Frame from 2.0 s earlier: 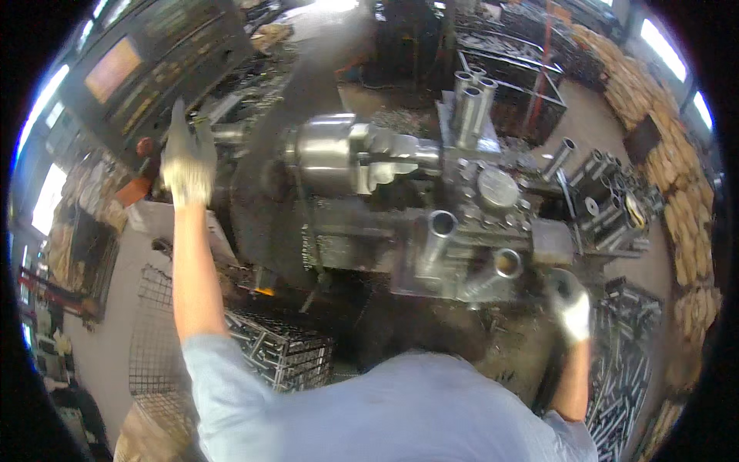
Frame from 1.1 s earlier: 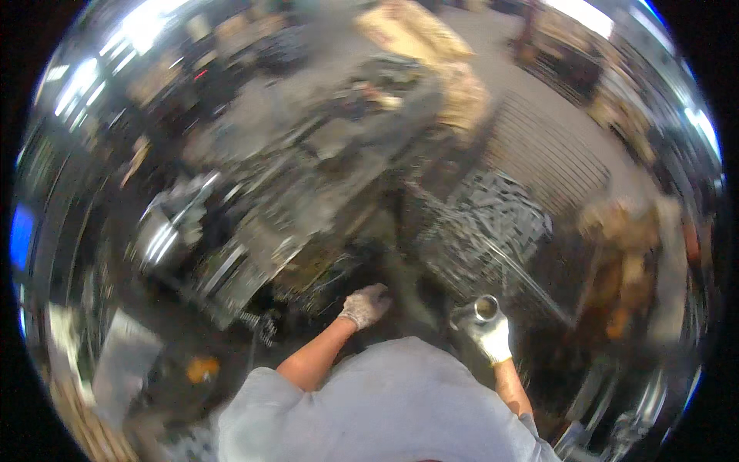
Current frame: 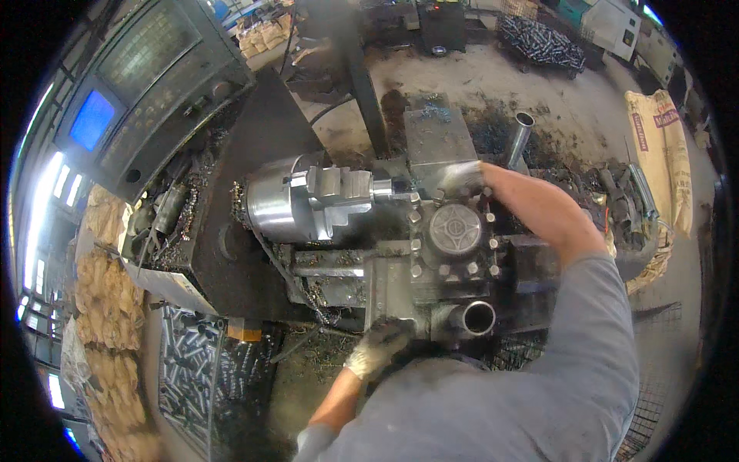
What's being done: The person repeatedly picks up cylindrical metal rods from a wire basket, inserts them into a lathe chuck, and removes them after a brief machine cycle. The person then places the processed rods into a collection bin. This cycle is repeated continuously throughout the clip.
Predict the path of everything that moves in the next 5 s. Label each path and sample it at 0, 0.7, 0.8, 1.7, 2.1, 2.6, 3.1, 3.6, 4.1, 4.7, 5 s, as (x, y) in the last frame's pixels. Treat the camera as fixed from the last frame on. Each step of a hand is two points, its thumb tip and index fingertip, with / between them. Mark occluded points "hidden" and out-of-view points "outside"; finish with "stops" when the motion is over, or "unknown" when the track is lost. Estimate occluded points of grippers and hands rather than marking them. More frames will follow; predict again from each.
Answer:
steel tube: (466, 320) (466, 320) (466, 320) (466, 320) (466, 320) (381, 355) (347, 302) (393, 174) (394, 190) (370, 197) (370, 197)
steel tube: (386, 188) (382, 189) (382, 185) (388, 337) (541, 399) hidden hidden hidden hidden hidden hidden
split metal sleeve half: hidden hidden hidden (348, 313) (348, 313) (348, 313) (320, 307) (386, 175) hidden hidden hidden
split metal sleeve half: hidden hidden hidden (382, 298) (363, 331) (367, 350) hidden hidden hidden hidden hidden
left hand: (400, 342)/(397, 334) (325, 144)/(321, 148) (324, 147)/(321, 145) (396, 306)/(397, 291) (349, 304)/(373, 306) (359, 324)/(385, 327) (319, 289)/(347, 280) (341, 297)/(343, 284) (239, 346)/(248, 341) (229, 343)/(223, 343) (197, 192)/(177, 169)
right hand: (445, 183)/(440, 182) (396, 207)/(404, 195) (392, 208)/(403, 198) (385, 357)/(397, 323) (532, 433)/(552, 417) (398, 362)/(385, 327) (334, 329)/(358, 307) (425, 169)/(417, 151) (426, 216)/(434, 197) (422, 203)/(425, 175) (432, 348)/(427, 330)

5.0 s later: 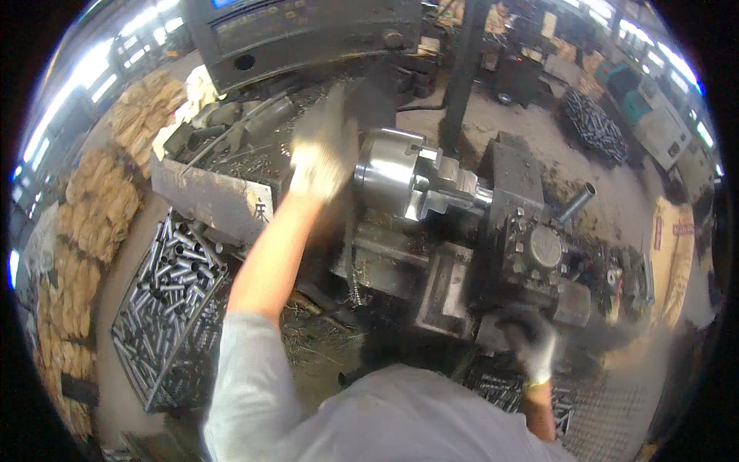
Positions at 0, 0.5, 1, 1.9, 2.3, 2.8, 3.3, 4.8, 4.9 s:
steel tube: hidden hidden hidden hidden hidden (186, 305) (155, 386) hidden hidden
left hand: (346, 119)/(339, 87) (419, 228)/(409, 201) outside outside (217, 422)/(220, 422) (172, 336)/(182, 335) (159, 387)/(167, 390) outside unknown
right hand: (509, 328)/(509, 313) (438, 357)/(435, 348) (341, 382)/(340, 379) (257, 411)/(259, 404) (195, 301)/(200, 292) (198, 312)/(198, 310) (214, 265)/(221, 258) unknown

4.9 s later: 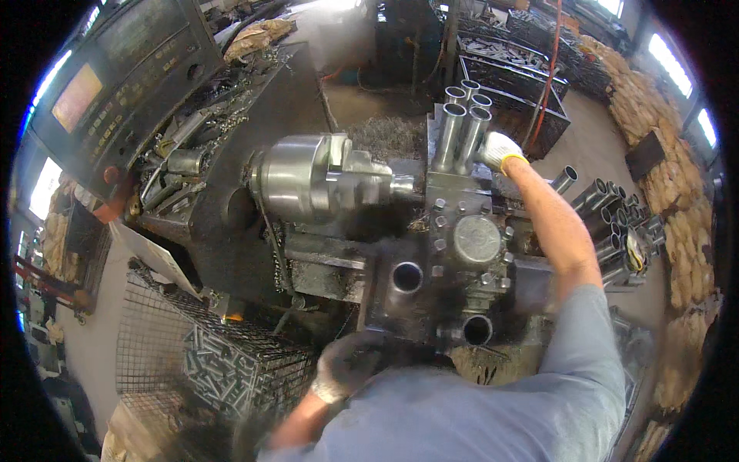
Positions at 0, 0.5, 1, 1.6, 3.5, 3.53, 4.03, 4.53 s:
steel tube: (403, 185) (403, 185) (400, 177) (430, 185) (468, 328) stops
steel tube: (468, 331) (468, 331) (468, 331) (468, 331) (321, 337) (322, 333) (317, 236) (410, 187)
split metal sleeve half: hidden hidden hidden hidden (389, 306) (389, 303) (340, 241) hidden
left hand: (377, 358)/(380, 342) (310, 304)/(307, 290) (319, 178)/(304, 147) (330, 180)/(313, 153) (287, 299)/(327, 299) (287, 297)/(326, 297) (274, 264)/(304, 225) (245, 326)/(256, 322)
right hand: (469, 154)/(477, 150) (422, 193)/(415, 190) (414, 206)/(418, 185) (449, 204)/(457, 192) (387, 333)/(396, 320) (388, 328)/(396, 315) (339, 282)/(363, 241) (428, 211)/(431, 194)

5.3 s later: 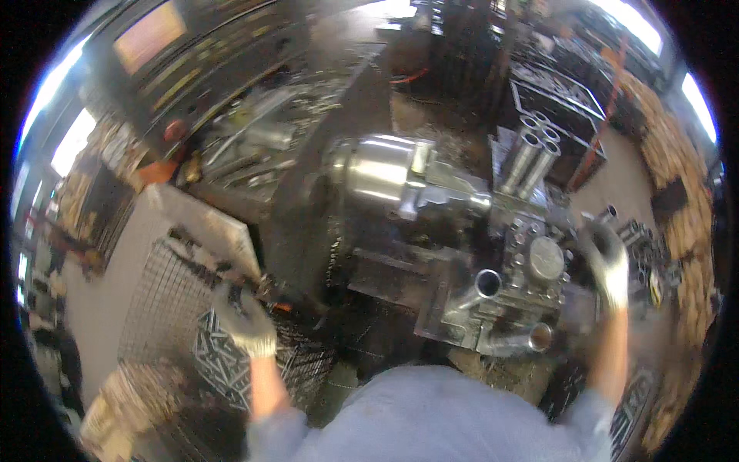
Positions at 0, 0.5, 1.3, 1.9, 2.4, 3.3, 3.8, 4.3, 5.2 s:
steel tube: (520, 341) (520, 341) outside outside hidden hidden hidden hidden outside
left hand: (241, 283)/(221, 277) (249, 144)/(227, 121) outside outside outside unknown
right hand: (583, 241)/(584, 227) (560, 366)/(565, 352) outside/(344, 452) outside unknown

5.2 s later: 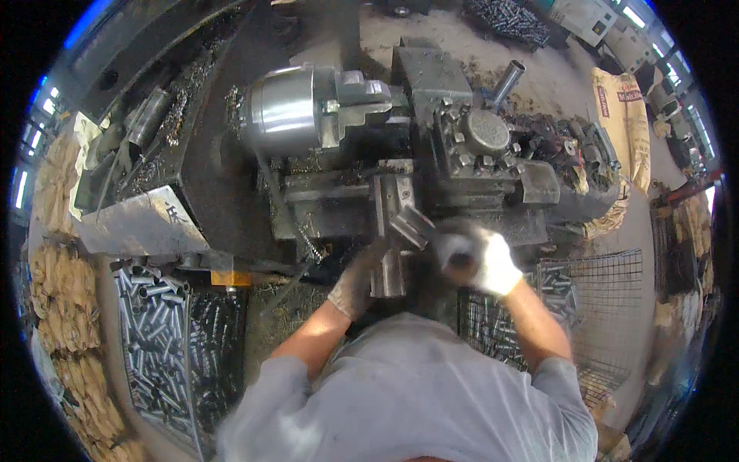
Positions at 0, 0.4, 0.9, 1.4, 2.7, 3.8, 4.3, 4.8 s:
steel tube: (458, 256) (357, 243) (411, 76) (388, 107) (407, 101) hidden hidden hidden
split metal sleeve half: (412, 226) (410, 209) (423, 76) hidden hidden hidden hidden hidden
split metal sleeve half: (388, 273) (345, 247) hidden hidden hidden hidden hidden hidden
left hand: (381, 237)/(398, 239) (334, 207)/(358, 203) (365, 190)/(359, 176) (236, 306)/(248, 293) (304, 95)/(282, 78) (473, 455)/(473, 450) outside/(530, 460) (531, 461)/(525, 460)
right hand: (448, 250)/(444, 230) (404, 227)/(410, 214) (448, 95)/(436, 61) (414, 123)/(410, 112) (436, 279)/(427, 265) outside outside outside

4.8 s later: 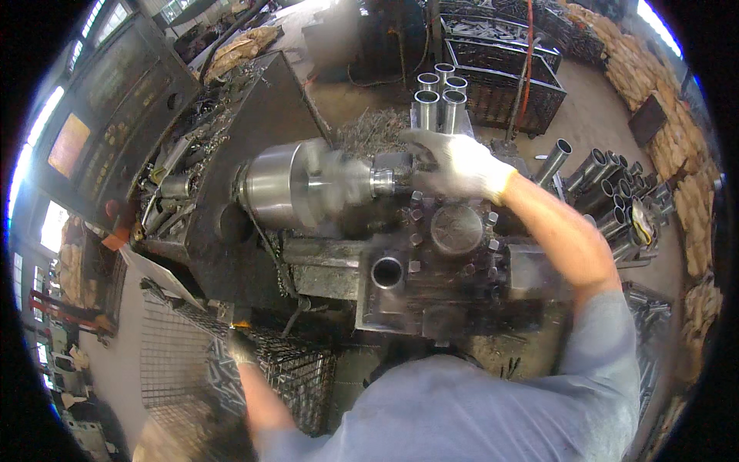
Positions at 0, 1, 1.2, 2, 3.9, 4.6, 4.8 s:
steel tube: (387, 276) (387, 276) (387, 276) (387, 276) (392, 276) (300, 306) (313, 271)
steel tube: (389, 179) (389, 179) (389, 179) (383, 177) (456, 308) (458, 313) (458, 313)
split metal sleeve half: hidden hidden hidden hidden hidden (357, 286) (334, 272)
left hand: (228, 327)/(238, 323) (316, 336)/(317, 334) (319, 348)/(320, 347) (319, 316)/(312, 308) (393, 296)/(371, 266) (272, 274)/(308, 263) (290, 269)/(311, 244)
right hand: (418, 183)/(410, 140) (409, 212)/(407, 207) (418, 196)/(418, 196) (392, 186)/(397, 176) (447, 318)/(458, 304) (354, 305)/(366, 293) (317, 307)/(344, 270)

